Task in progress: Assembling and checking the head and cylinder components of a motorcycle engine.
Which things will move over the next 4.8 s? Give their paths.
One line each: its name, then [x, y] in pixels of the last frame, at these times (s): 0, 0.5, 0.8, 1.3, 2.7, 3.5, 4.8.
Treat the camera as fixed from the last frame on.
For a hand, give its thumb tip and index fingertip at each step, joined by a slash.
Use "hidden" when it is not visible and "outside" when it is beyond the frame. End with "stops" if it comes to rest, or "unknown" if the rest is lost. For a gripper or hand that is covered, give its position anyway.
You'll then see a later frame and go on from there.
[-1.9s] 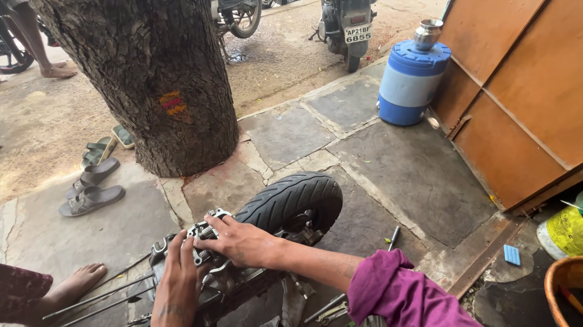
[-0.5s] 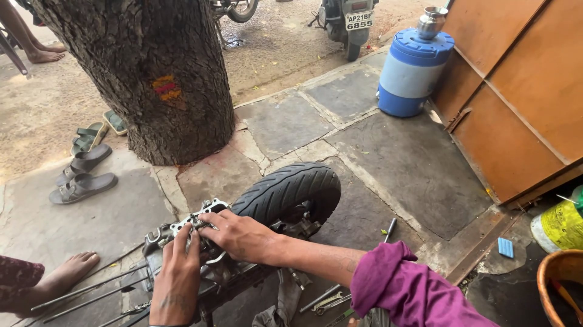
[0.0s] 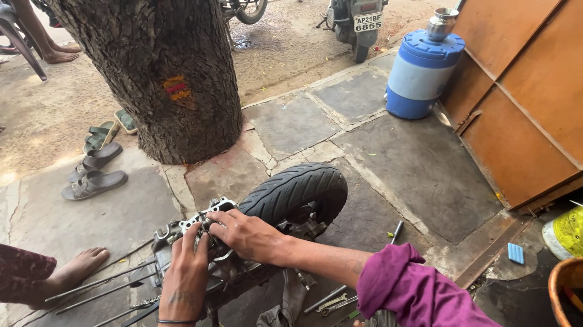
left hand: [196, 263]/[201, 231] [193, 261]/[196, 228] [200, 261]/[196, 239] [199, 259]/[199, 239] [205, 259]/[203, 241] [205, 253]/[201, 241] [200, 252]/[194, 226]

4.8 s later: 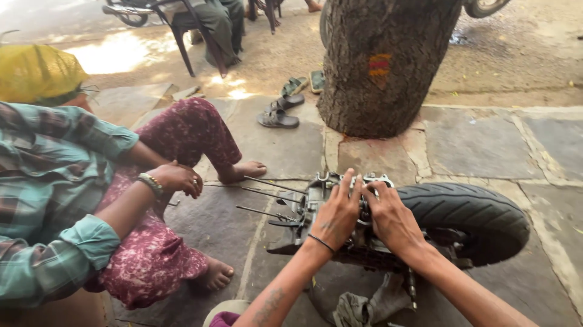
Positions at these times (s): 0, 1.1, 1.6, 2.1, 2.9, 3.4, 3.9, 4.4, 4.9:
left hand: [348, 203]/[354, 180] [347, 203]/[352, 183] [344, 207]/[355, 188] [350, 207]/[358, 191] [346, 209]/[355, 182] [353, 212]/[352, 185] [352, 214]/[350, 193] [353, 213]/[353, 188] [353, 213]/[353, 187]

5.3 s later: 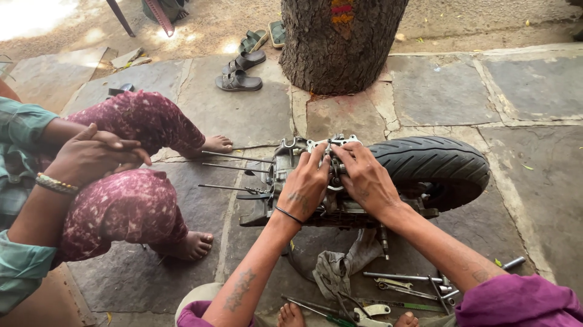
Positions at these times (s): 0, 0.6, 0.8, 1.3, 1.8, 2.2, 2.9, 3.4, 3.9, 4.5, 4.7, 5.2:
silver engine cylinder head: [333, 162] [337, 163] [337, 163] [340, 161] [339, 161] [346, 164] [345, 163] [338, 167] [332, 165] stops
left hand: [322, 175]/[324, 156] [325, 179]/[326, 162] [326, 177]/[326, 152] [330, 174]/[331, 151] [327, 173]/[328, 153] [336, 183]/[330, 146] [334, 183]/[330, 146] [324, 178]/[311, 150] [313, 163]/[302, 155] [323, 168]/[303, 153] stops
right hand: [345, 174]/[337, 151] [348, 173]/[338, 154] [347, 173]/[343, 157] [350, 173]/[345, 152] [350, 174]/[342, 146] [368, 169]/[359, 154] [384, 159]/[364, 147] [358, 171]/[355, 154] [351, 169]/[350, 153] [365, 162]/[357, 148] [360, 166]/[355, 151] [357, 171]/[353, 152]

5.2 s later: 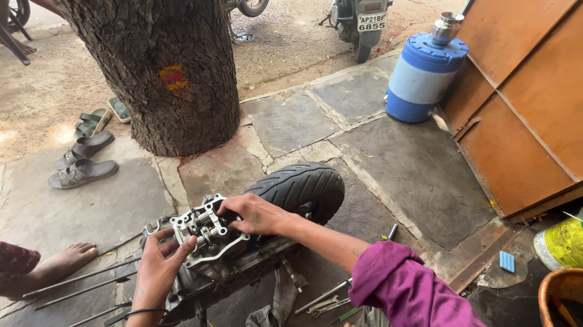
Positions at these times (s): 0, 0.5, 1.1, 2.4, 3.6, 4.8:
left hand: [193, 239]/[171, 231] [195, 237]/[172, 230] [199, 236]/[177, 220] [209, 244]/[194, 210] [212, 254]/[204, 218] [209, 260]/[196, 220]
right hand: [231, 227]/[220, 211] [233, 225]/[221, 208] [233, 226]/[227, 210] [227, 217]/[223, 205] [211, 232]/[213, 222] [234, 244]/[211, 230]

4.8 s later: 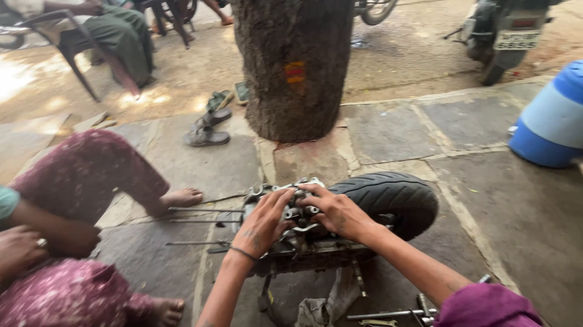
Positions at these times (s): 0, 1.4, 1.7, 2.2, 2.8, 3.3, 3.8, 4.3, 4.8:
left hand: [291, 225]/[290, 187] [291, 222]/[292, 182] [292, 220]/[291, 182] [291, 221]/[293, 189] [291, 221]/[299, 199] [288, 218]/[300, 193] [283, 219]/[298, 192] [288, 217]/[300, 193] [288, 218]/[301, 196]
right hand: [314, 219]/[299, 201] [318, 213]/[296, 189] [315, 214]/[298, 190] [315, 215]/[299, 196] [312, 216]/[295, 188] [311, 221]/[298, 180] [312, 218]/[299, 180] [314, 216]/[298, 181] [317, 215]/[304, 185]

